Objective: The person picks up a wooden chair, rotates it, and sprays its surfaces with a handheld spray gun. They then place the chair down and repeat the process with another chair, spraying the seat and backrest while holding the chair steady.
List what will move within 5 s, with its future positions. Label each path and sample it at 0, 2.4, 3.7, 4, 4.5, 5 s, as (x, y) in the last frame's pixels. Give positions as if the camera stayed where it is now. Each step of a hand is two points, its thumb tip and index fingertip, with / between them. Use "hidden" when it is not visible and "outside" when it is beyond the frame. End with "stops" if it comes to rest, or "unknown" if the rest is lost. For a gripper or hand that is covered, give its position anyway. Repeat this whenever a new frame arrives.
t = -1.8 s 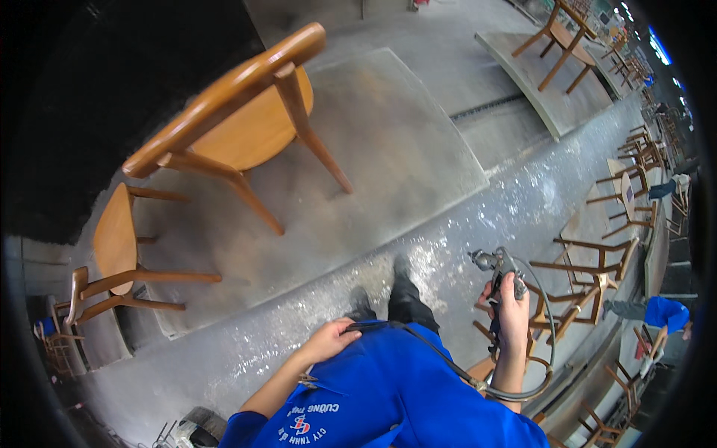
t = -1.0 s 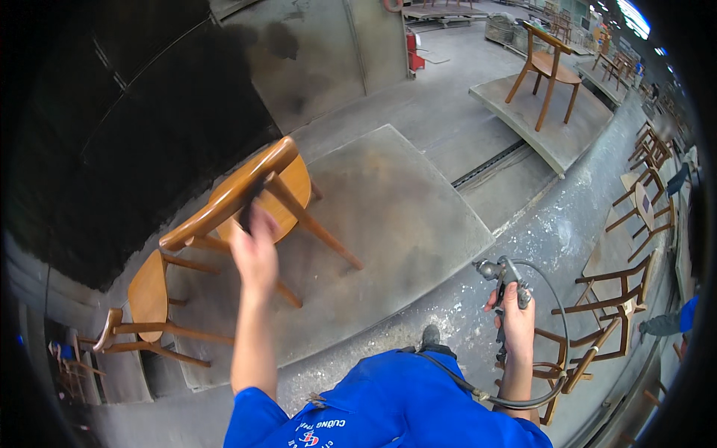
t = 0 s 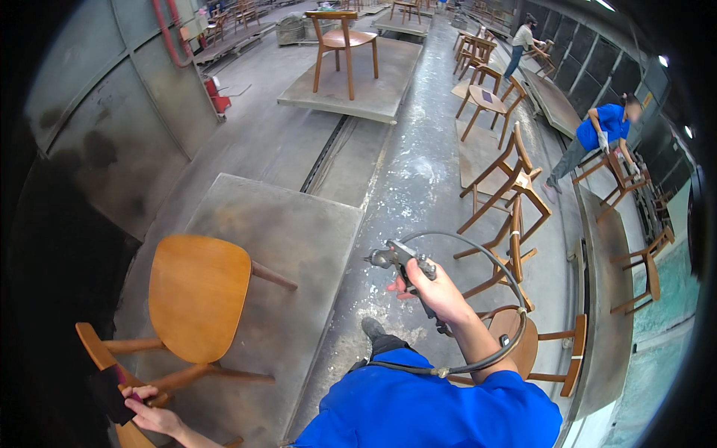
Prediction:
wooden chair: (196, 308) (178, 302) (219, 281) (203, 280) (203, 280) (203, 269)
metal spray gun with hose: (403, 259) (432, 377) (479, 353) (444, 354) (343, 332) (321, 236)
small black sanding pad: (112, 394) hidden (122, 339) (63, 359) (259, 375) (256, 321)
left hand: (126, 401)/(146, 394) (61, 317)/(57, 315) (142, 351)/(137, 340) (72, 355)/(77, 350) (264, 367)/(267, 359) (242, 300)/(239, 282)
right hand: (409, 257)/(394, 264) (467, 389)/(435, 369) (507, 362)/(471, 345) (477, 367)/(442, 341) (399, 381)/(353, 308) (357, 247)/(334, 237)

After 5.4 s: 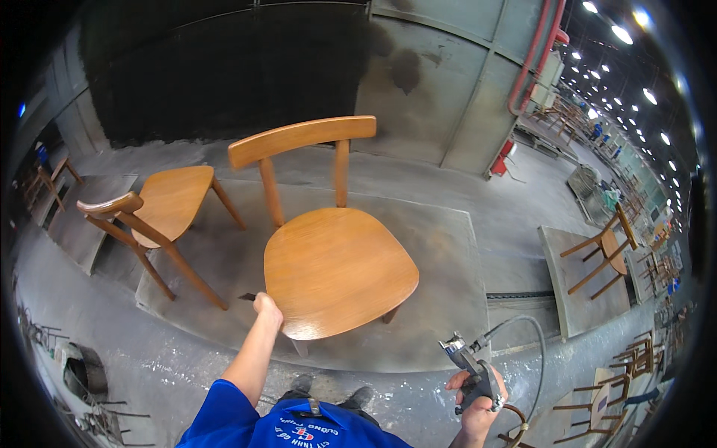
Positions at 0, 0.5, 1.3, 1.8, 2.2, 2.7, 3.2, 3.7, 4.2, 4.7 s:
wooden chair: (334, 258) (323, 243) (321, 242) (325, 246) (316, 260) (307, 264) (308, 264) (298, 260) (290, 256) (299, 259)
metal spray gun with hose: (473, 367) (428, 367) (380, 340) (398, 353) (366, 366) (358, 371) (387, 392) (388, 274) (229, 26) (453, 42)
small black sanding pad: (249, 297) (244, 258) (244, 276) (234, 279) (227, 281) (218, 284) (219, 278) (224, 282) stops
left hand: (263, 292)/(272, 288) (250, 260)/(254, 265) (249, 281)/(258, 281) (292, 280)/(301, 288) (273, 286)/(282, 295) (222, 289)/(232, 293) (225, 284)/(235, 286) (229, 289)/(236, 288) stops
right hand: (485, 407)/(475, 363) (442, 420)/(436, 364) (395, 390)/(400, 330) (401, 406)/(419, 349) (360, 424)/(382, 365) (326, 413)/(375, 376) (355, 427)/(409, 387) (405, 420)/(419, 252) outside/(236, 36) outside/(464, 61)

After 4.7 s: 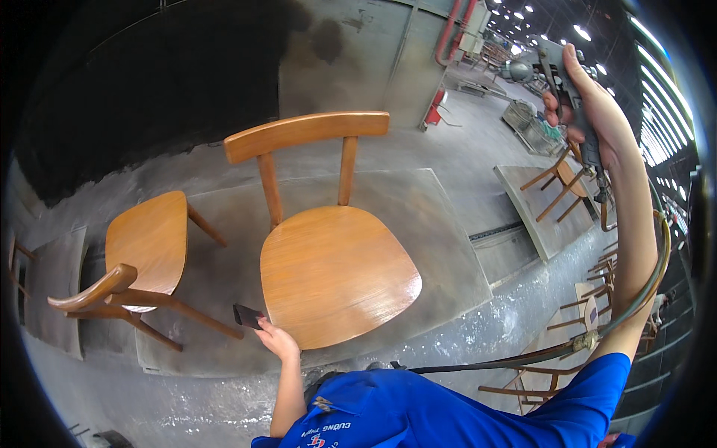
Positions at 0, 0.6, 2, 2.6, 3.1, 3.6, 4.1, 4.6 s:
wooden chair: (334, 262) (336, 262) (339, 266) (342, 261) (346, 256) (348, 257) (351, 261) (344, 225)
metal spray gun with hose: (555, 81) (589, 238) (488, 325) (478, 308) (487, 242) (493, 233) (532, 266) (528, 378)
small black sanding pad: (248, 317) (246, 316) (246, 315) (246, 317) (242, 347) (244, 349) (246, 336) (240, 260)
left hand: (261, 320)/(260, 314) (258, 321)/(263, 317) (261, 319)/(259, 313) (259, 319)/(254, 313) (258, 342)/(246, 342) (258, 344)/(246, 345) (261, 333)/(263, 332) (258, 264)/(259, 262)
right hand: (565, 49)/(550, 91) (613, 260)/(578, 241) (517, 352)/(490, 314) (496, 316)/(471, 304) (506, 251)/(479, 242) (511, 239)/(484, 233) (549, 274)/(524, 272) (548, 379)/(521, 390)

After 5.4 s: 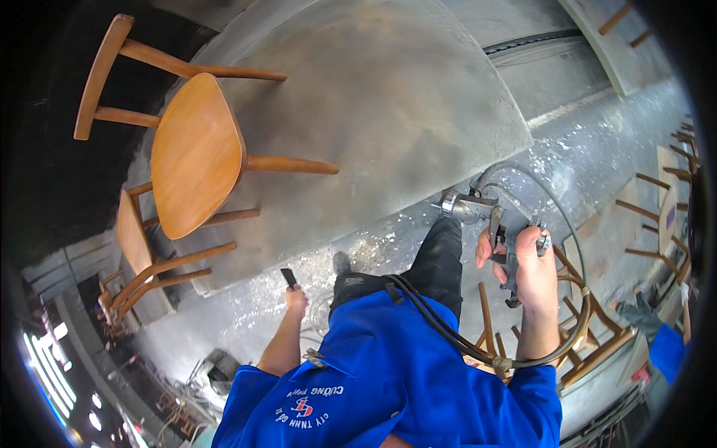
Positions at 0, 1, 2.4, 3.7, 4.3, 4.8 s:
wooden chair: (193, 151) (193, 151) (193, 151) (233, 154) (231, 135) (219, 78)
metal spray gun with hose: (501, 221) (481, 120) (446, 56) (528, 99) (608, 109) (655, 133)
small black sanding pad: (289, 278) (353, 296) (260, 211) (245, 271) (259, 264) (329, 199)
left hand: (297, 284)/(301, 290) (359, 301)/(366, 308) (269, 201)/(274, 194) (250, 252)/(250, 236) (254, 241)/(260, 222) (324, 170)/(339, 151)
right hand: (538, 233)/(488, 245) (510, 111)/(475, 133) (452, 57)/(441, 58) (554, 116)/(522, 98) (666, 173)/(597, 91) (685, 227)/(641, 114)

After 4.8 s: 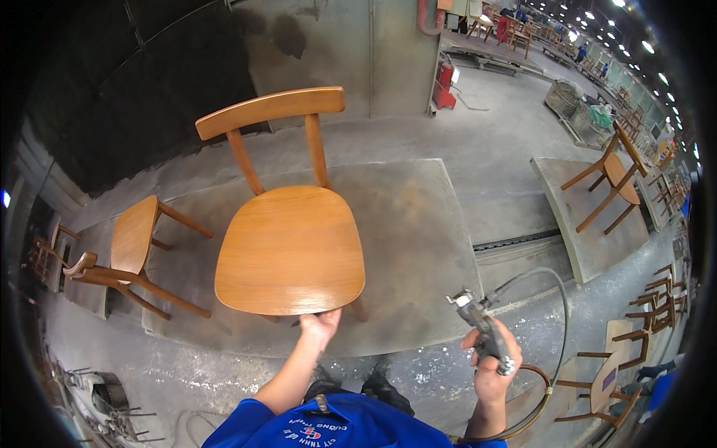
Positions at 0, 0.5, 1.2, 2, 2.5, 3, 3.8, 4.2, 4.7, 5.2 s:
wooden chair: (291, 235) (250, 248) (259, 259) (294, 225) (297, 226) (299, 230) (352, 244) stops
metal spray gun with hose: (482, 325) (392, 366) (316, 386) (398, 266) (405, 228) (384, 288) (161, 395) (142, 378) (172, 367) (210, 337)
small black sanding pad: (297, 324) (223, 329) (244, 287) (200, 253) (201, 252) (212, 262) (271, 309) (202, 337) (246, 318) (214, 348)
left hand: (302, 304)/(317, 296) (229, 322)/(244, 321) (252, 285)/(265, 283) (208, 256)/(215, 261) (208, 255)/(215, 261) (221, 261)/(231, 261) (277, 315)/(287, 319) (213, 340)/(217, 344) (246, 324)/(250, 334) (216, 353)/(218, 361)
right hand: (487, 363)/(486, 316) (375, 411)/(413, 353) (293, 429)/(343, 368) (398, 288)/(401, 261) (414, 247)/(405, 226) (382, 316)/(391, 281) (150, 413)/(157, 396) (137, 394)/(138, 375) (166, 377)/(171, 357) (197, 344)/(216, 332)

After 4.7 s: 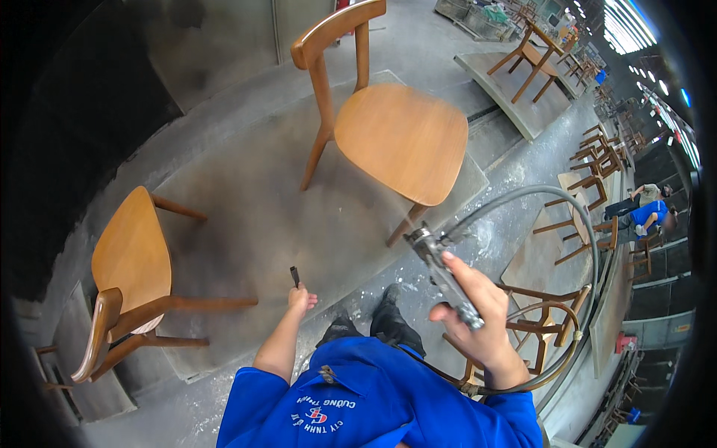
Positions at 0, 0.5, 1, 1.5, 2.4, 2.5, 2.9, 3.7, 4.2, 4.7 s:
wooden chair: (390, 137) (390, 137) (390, 137) (390, 137) (390, 137) (390, 137) (390, 137) (390, 137) (424, 122) (396, 124)
metal spray gun with hose: (443, 272) (368, 260) (455, 322) (495, 365) (551, 229) (547, 212) (533, 171) (516, 181) (534, 162) (544, 153)
small black sanding pad: (295, 277) (274, 337) (285, 308) (313, 314) (370, 312) (371, 314) (414, 358) (458, 231) (453, 181) (364, 218)
left hand: (300, 282)/(307, 291) (280, 339)/(287, 347) (289, 314)/(292, 325) (314, 324)/(312, 334) (376, 317)/(378, 328) (379, 320)/(383, 331) (420, 357)/(431, 360) (455, 233)/(455, 229) (457, 173)/(452, 169) (368, 206)/(372, 198)
right hand: (419, 315)/(448, 251) (359, 282)/(369, 250) (451, 335)/(457, 318) (498, 369)/(485, 368) (567, 223)/(545, 242) (559, 204)/(543, 225) (538, 165)/(535, 182) (517, 176)/(517, 190) (538, 157)/(536, 173) (549, 147)/(542, 162)

